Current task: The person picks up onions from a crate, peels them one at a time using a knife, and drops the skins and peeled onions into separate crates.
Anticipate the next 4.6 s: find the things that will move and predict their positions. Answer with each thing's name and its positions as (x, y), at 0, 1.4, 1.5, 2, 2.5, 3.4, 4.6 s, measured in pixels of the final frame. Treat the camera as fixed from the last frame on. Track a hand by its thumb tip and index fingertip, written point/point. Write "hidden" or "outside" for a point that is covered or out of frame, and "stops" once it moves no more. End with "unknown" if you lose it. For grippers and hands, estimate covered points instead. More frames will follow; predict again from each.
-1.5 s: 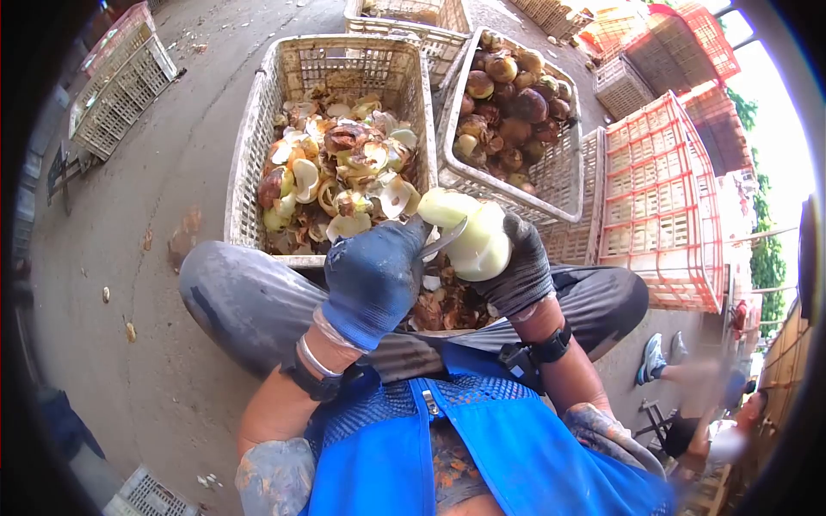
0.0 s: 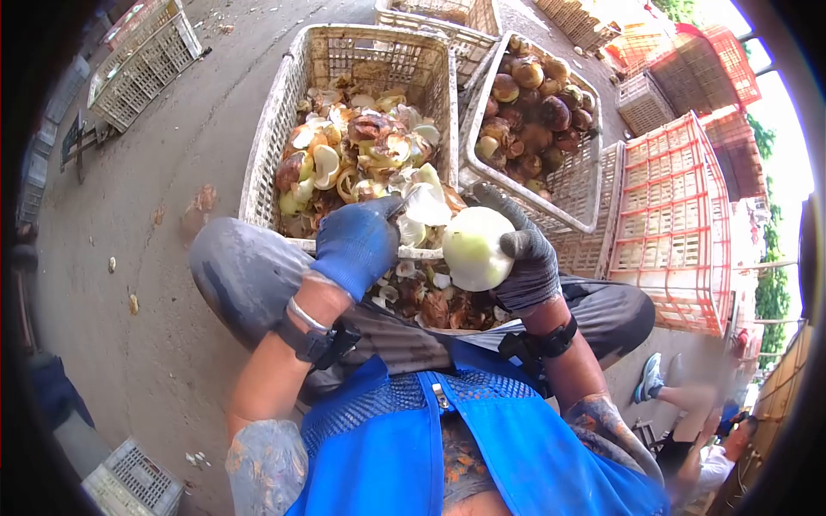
curved peeling knife: (398, 210) (431, 228) (446, 229) (431, 223) (417, 218) (461, 246) (445, 253)
pale peeled onion: (478, 248) (479, 213) (478, 229) (457, 231) (462, 217) (532, 242) (480, 255)
left hand: (385, 223)/(397, 204) (413, 232)/(435, 186) (415, 240)/(438, 196) (362, 185)/(371, 165) (421, 215)/(429, 187) (433, 286)/(459, 240) (432, 246)/(450, 206)
right hand: (509, 244)/(474, 192) (496, 212)/(487, 154) (494, 231)/(480, 187) (471, 233)/(462, 177) (501, 192)/(459, 193) (573, 249)/(531, 191) (502, 233)/(465, 220)

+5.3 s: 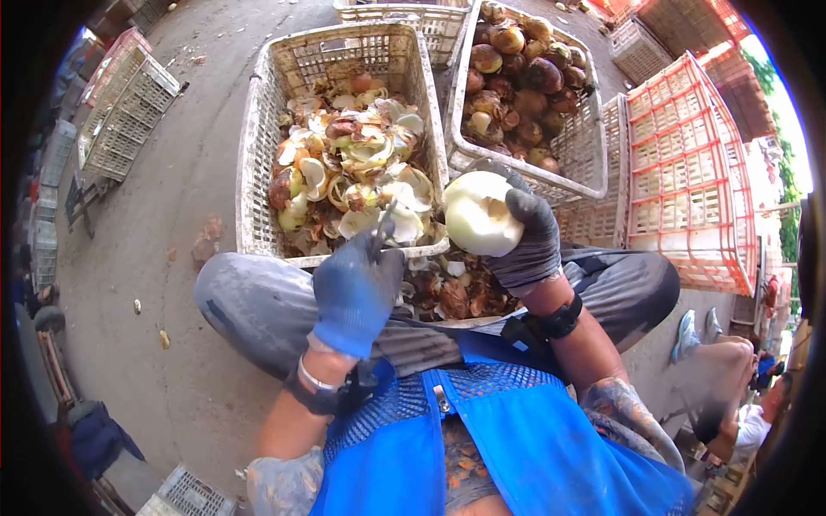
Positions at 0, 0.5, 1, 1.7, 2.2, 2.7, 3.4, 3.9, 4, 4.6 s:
curved peeling knife: (385, 222) (416, 225) (417, 247) (414, 269) (403, 233) (392, 195) (343, 174) (274, 137) (262, 135) (327, 156)
pale peeled onion: (483, 213) (444, 186) (432, 221) (425, 246) (438, 144) (418, 177) (751, 119) hidden hidden hidden
left hand: (395, 251)/(394, 230) (392, 257)/(397, 228) (402, 259)/(403, 250) (389, 301)/(386, 285) (339, 204)/(342, 182) (382, 237)/(397, 215) (340, 202)/(339, 188) (303, 155)/(294, 142) (293, 155)/(288, 140) (332, 184)/(323, 177)
right hand: (515, 193)/(475, 168) (470, 165)/(442, 137) (454, 216)/(424, 168) (433, 231)/(392, 210) (468, 116)/(423, 113) (448, 148)/(399, 132) (761, 121)/(766, 113) (389, 234)/(369, 229) (376, 232)/(372, 230) (339, 133)/(316, 105)

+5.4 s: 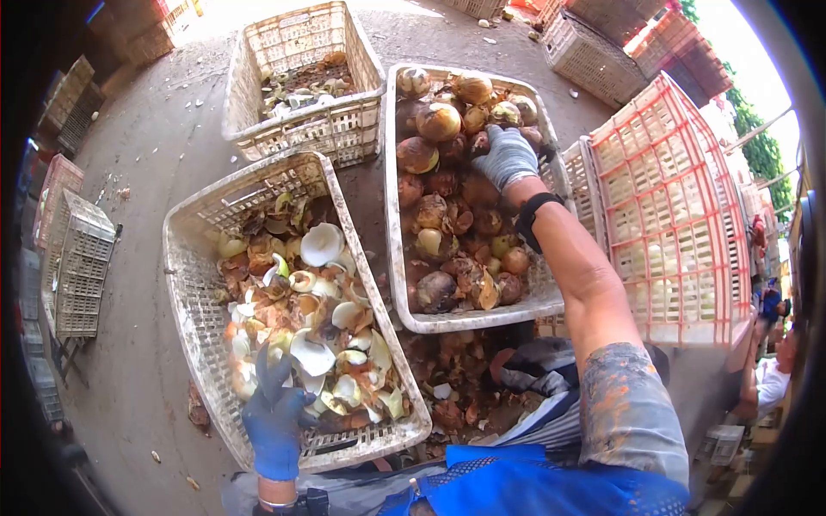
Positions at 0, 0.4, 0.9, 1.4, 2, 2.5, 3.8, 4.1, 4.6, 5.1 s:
large dark reddish onion: (490, 144) (460, 185) (451, 249) (435, 488) (466, 472) (473, 473) (436, 445) (443, 433) (445, 439) (433, 438)
left hand: (297, 399)/(290, 367) (302, 395)/(290, 370) (317, 402)/(280, 357) outside/(381, 458) (409, 507)/(401, 505) (363, 484)/(348, 473) (404, 459)/(396, 432) (409, 448)/(405, 427) (403, 453)/(402, 435) (390, 454)/(385, 433)
right hand: (476, 156)/(485, 132) (443, 196)/(461, 151) (453, 230)/(439, 219) outside/(422, 437) (501, 492)/(460, 427) (514, 488)/(465, 422) (424, 468)/(438, 411) (446, 440)/(435, 399) (444, 444)/(440, 403) (440, 451)/(427, 394)

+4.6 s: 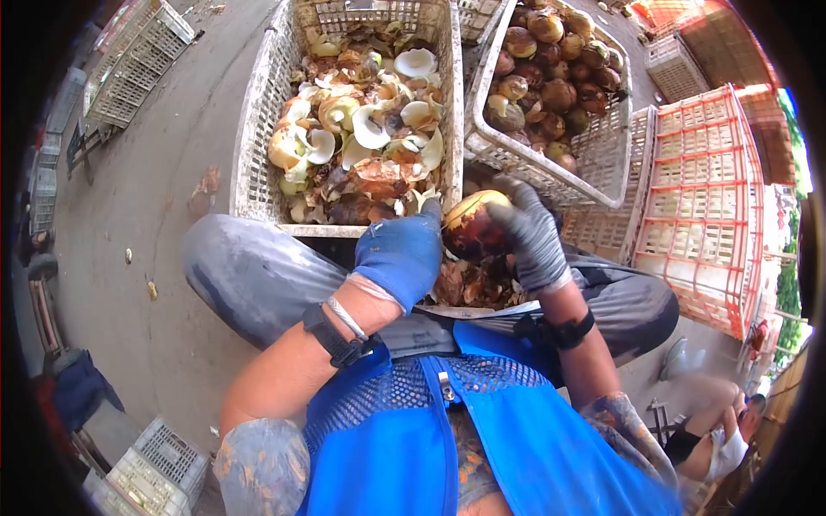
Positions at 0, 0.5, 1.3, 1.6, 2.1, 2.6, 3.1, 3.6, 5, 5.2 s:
curved peeling knife: hidden hidden hidden hidden (441, 206) (396, 155) (359, 117) (424, 171) hidden hidden
large dark reddish onion: (478, 224) (467, 216) (487, 213) (489, 212) (483, 197) (451, 184) (438, 204) (473, 185) (487, 208) (492, 214)
left hand: (421, 238)/(429, 218) (410, 227)/(416, 202) (434, 207)/(438, 196) (434, 209)/(436, 199) (415, 212)/(438, 163) (394, 170)/(399, 134) (373, 157)/(363, 157) (397, 200)/(431, 155) (430, 221)/(435, 166) (432, 254)/(445, 201)
right hand: (486, 205)/(486, 187) (484, 202)/(476, 175) (519, 195)/(490, 180) (512, 195)/(489, 180) (515, 189)/(488, 149) (476, 172)/(457, 128) (477, 211)/(459, 132) (557, 186)/(477, 146) (501, 224)/(501, 150) (501, 228)/(504, 154)

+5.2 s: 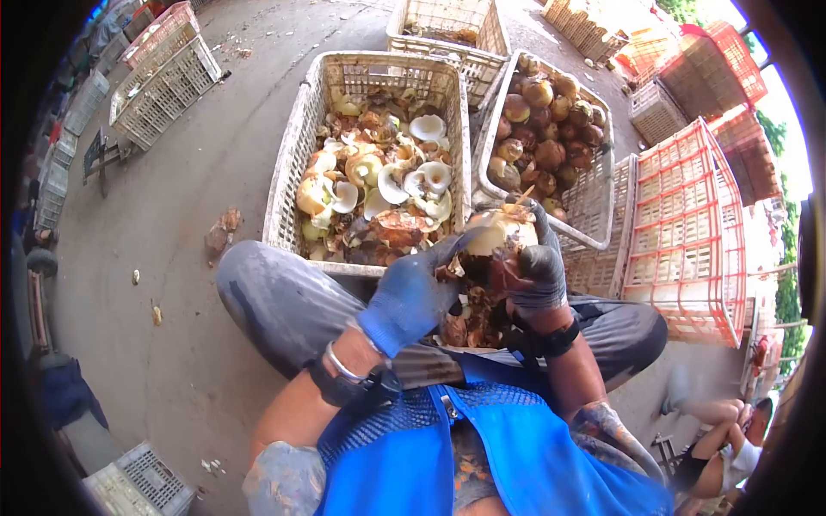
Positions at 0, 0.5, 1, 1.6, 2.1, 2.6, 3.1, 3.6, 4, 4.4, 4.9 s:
curved peeling knife: hidden (441, 211) (427, 193) (478, 243) hidden hidden hidden (471, 275) (478, 271) (434, 251) (462, 232)
large dark reddish onion: (501, 245) (484, 266) (472, 251) (515, 228) (537, 226) (489, 253) (514, 258) (518, 277) (516, 271) (505, 291) (502, 264)
left hand: (451, 284)/(460, 241) (446, 252)/(451, 238) (459, 260)/(474, 245) (457, 254)/(479, 233) (429, 255)/(446, 217) (406, 230)/(419, 195) (485, 275)/(498, 235) (444, 290)/(472, 247) (442, 281)/(458, 240) (441, 283)/(449, 260) (470, 260)/(460, 259)
right hand: (509, 252)/(508, 201) (490, 268)/(483, 228) (513, 237)/(478, 219) (557, 206)/(523, 198) (573, 218)/(536, 206) (528, 235)/(491, 228) (547, 221)/(512, 218) (546, 256)/(509, 224) (550, 255)/(509, 224) (530, 256)/(485, 241) (528, 250)/(493, 235)

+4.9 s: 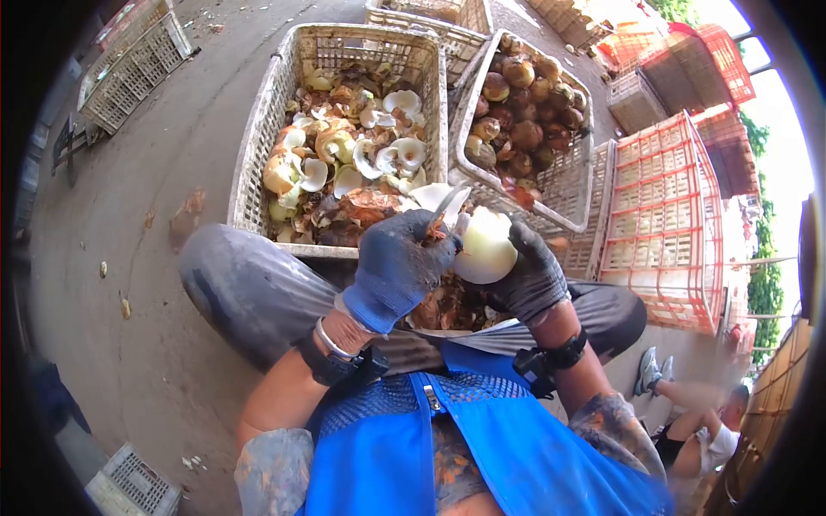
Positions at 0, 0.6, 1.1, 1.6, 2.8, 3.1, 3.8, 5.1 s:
curved peeling knife: (443, 212) (439, 166) (439, 147) (456, 227) (392, 102) (388, 127) (446, 126) (421, 198)
large dark reddish onion: (484, 246) (482, 271) (476, 234) (485, 235) hidden hidden hidden hidden
golden brown onion: (518, 72) (518, 72) (518, 72) (518, 72) (518, 72) (518, 63) (469, 146) (513, 213)
left hand: (451, 241)/(440, 240) (420, 175)/(414, 167) (432, 149)/(407, 106) (433, 222)/(455, 183) (390, 144)/(382, 112) (389, 154)/(376, 134) (456, 180)/(432, 112) (432, 252)/(435, 207)
right hand: (513, 232)/(474, 215) (522, 252)/(474, 223) (513, 226)/(475, 203) (478, 247)/(469, 214) (561, 108)/(563, 107) (507, 67)/(524, 62) (509, 149)/(471, 129) (550, 232)/(522, 167)

